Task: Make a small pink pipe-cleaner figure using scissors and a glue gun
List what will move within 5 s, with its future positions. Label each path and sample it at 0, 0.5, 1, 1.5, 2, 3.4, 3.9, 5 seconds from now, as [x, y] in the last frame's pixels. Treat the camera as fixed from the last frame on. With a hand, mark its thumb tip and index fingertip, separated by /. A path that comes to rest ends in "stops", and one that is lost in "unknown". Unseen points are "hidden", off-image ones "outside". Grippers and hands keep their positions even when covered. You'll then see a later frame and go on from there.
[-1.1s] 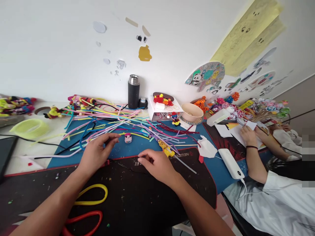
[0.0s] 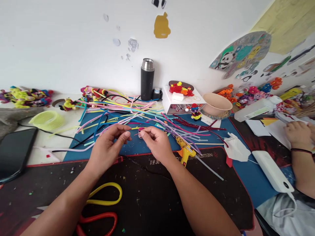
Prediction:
pink pipe cleaner: [134, 130] [136, 136] [137, 136] [137, 137] [136, 136] [135, 139] [136, 137] [138, 136]
left hand: [131, 132]/[130, 131] [135, 138]/[134, 141] [136, 138]/[134, 143] [135, 139]/[136, 140] [135, 138]/[135, 139] [133, 138]/[131, 142] [133, 137]/[132, 140] [136, 138]/[135, 142]
right hand: [139, 132]/[139, 136] [139, 135]/[140, 140] [139, 134]/[143, 143] [139, 134]/[141, 143] [138, 135]/[138, 139] stops

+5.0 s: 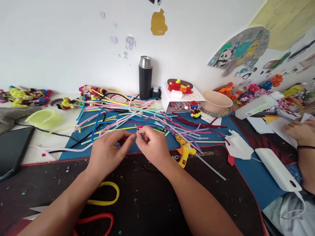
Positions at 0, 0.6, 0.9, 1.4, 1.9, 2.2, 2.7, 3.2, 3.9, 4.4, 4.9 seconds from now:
pink pipe cleaner: [136, 134] [132, 137] [132, 136] stops
left hand: [133, 134]/[133, 139] [134, 137]/[130, 141] [132, 137]/[129, 141] [131, 137]/[128, 139] [132, 136]/[129, 141] [134, 138]/[129, 143] [133, 138]/[128, 144] [132, 138]/[126, 145] [130, 135]/[124, 141] stops
right hand: [137, 134]/[137, 138] [134, 136]/[133, 139] [134, 137]/[133, 140] [135, 137]/[134, 141] [134, 137]/[132, 141] [133, 138]/[131, 141] [131, 139]/[129, 139] [133, 139]/[130, 140] [133, 137]/[129, 134] [133, 138]/[129, 136] [134, 137]/[130, 138]

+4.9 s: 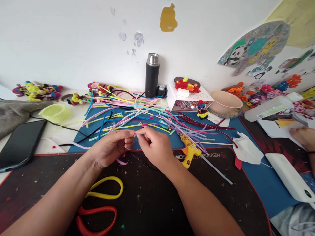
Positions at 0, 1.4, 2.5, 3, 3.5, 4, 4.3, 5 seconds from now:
left hand: [138, 133]/[128, 139] [138, 134]/[133, 137] [142, 134]/[136, 140] [140, 132]/[134, 139] [142, 137]/[135, 139] [138, 130]/[130, 138] [138, 132]/[130, 138] [139, 133]/[133, 137]

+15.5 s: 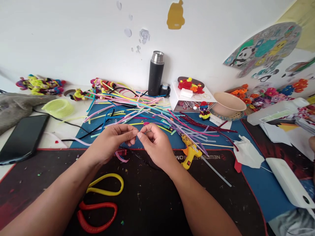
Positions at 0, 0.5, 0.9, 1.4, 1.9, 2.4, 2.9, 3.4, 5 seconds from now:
left hand: [144, 132]/[136, 139] [142, 133]/[137, 135] [143, 133]/[139, 135] [137, 132]/[140, 131] [136, 132]/[139, 133] [135, 131]/[139, 134] [136, 132]/[139, 134] [137, 133]/[140, 135] unknown

